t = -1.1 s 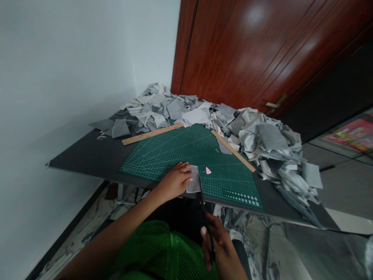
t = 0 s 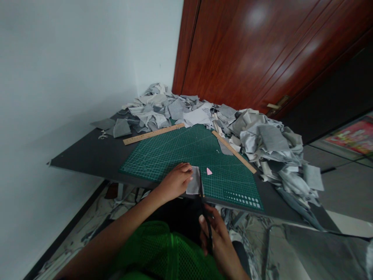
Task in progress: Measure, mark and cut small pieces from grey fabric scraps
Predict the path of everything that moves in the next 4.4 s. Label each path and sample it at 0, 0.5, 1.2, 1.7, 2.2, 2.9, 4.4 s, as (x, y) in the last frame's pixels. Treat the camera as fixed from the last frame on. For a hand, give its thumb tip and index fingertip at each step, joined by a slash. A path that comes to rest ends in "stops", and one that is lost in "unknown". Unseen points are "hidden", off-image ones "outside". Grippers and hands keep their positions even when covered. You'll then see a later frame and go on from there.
black scissors: (204, 207) (204, 207) (203, 208) (205, 209) (205, 212) (205, 215) (204, 218)
left hand: (191, 178)/(196, 178) (192, 178)/(195, 179) (191, 179)/(195, 179) (190, 200)/(196, 178) (192, 202)/(196, 183) (195, 190)/(195, 182) (195, 193)/(196, 187)
right hand: (202, 216)/(201, 206) (201, 217)/(200, 207) (201, 217)/(201, 207) (208, 220)/(204, 213) (208, 224)/(204, 214) (208, 228)/(203, 216) (205, 232)/(201, 221)

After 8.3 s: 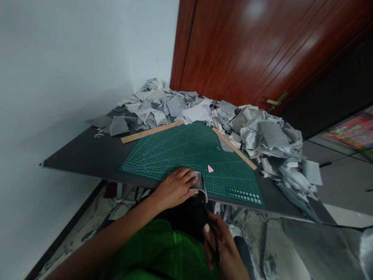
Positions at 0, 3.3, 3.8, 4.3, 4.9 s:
black scissors: (206, 212) hidden (220, 214) (217, 215) (214, 214)
small grey fabric piece: (198, 182) (195, 173) (198, 177) stops
left hand: (198, 193)/(197, 181) (192, 186)/(198, 177) stops

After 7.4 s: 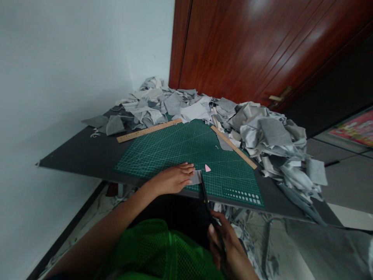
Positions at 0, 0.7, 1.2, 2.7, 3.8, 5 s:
black scissors: (209, 211) (207, 209) (206, 210) (207, 204) (208, 206) (224, 154)
left hand: (190, 182)/(196, 175) (191, 182)/(197, 175) (191, 183)/(198, 175) (191, 183)/(197, 177) (190, 184)/(197, 177) (187, 173)/(189, 172)
right hand: (210, 223)/(207, 212) (208, 222)/(206, 210) (208, 224)/(206, 210) (208, 216)/(208, 204) (207, 218)/(207, 204) (235, 164)/(227, 158)

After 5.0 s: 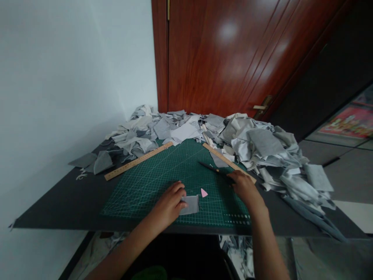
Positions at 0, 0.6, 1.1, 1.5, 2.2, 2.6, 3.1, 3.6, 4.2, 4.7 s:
small grey fabric piece: (189, 205) (188, 173) (187, 156) (183, 154) (188, 156) (191, 160) stops
left hand: (184, 203)/(186, 201) (188, 172)/(185, 171) (188, 153)/(187, 156) (185, 150)/(182, 155) (189, 152)/(189, 154) (192, 155)/(194, 160) (193, 156)/(195, 160) (192, 156)/(195, 163) stops
right hand: (235, 183)/(226, 176) (199, 199)/(194, 202) (265, 205)/(258, 197) (190, 161)/(180, 153) (192, 160)/(192, 164) (193, 159)/(193, 162) (192, 159)/(193, 161) (196, 154)/(195, 160) (194, 157)/(193, 159) (194, 157)/(194, 160)

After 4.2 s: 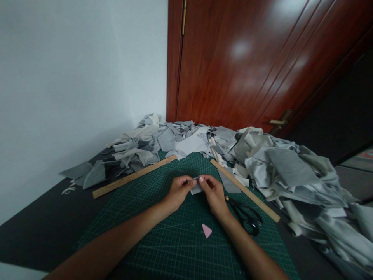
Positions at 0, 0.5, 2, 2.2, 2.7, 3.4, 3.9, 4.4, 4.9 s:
left hand: (198, 180)/(195, 187) (198, 181)/(197, 186) (198, 181)/(196, 180) (199, 181)/(196, 180) (198, 182)/(195, 182) (199, 181)/(196, 183) (198, 180)/(196, 184) (192, 176)/(188, 182) (191, 174)/(195, 174)
right hand: (199, 178)/(198, 180) (199, 179)/(200, 181) (198, 181)/(201, 181) (200, 179)/(202, 180) (202, 178)/(201, 179) (203, 176)/(203, 179) (201, 178)/(201, 181) (196, 192)/(189, 181) (201, 180)/(199, 182)

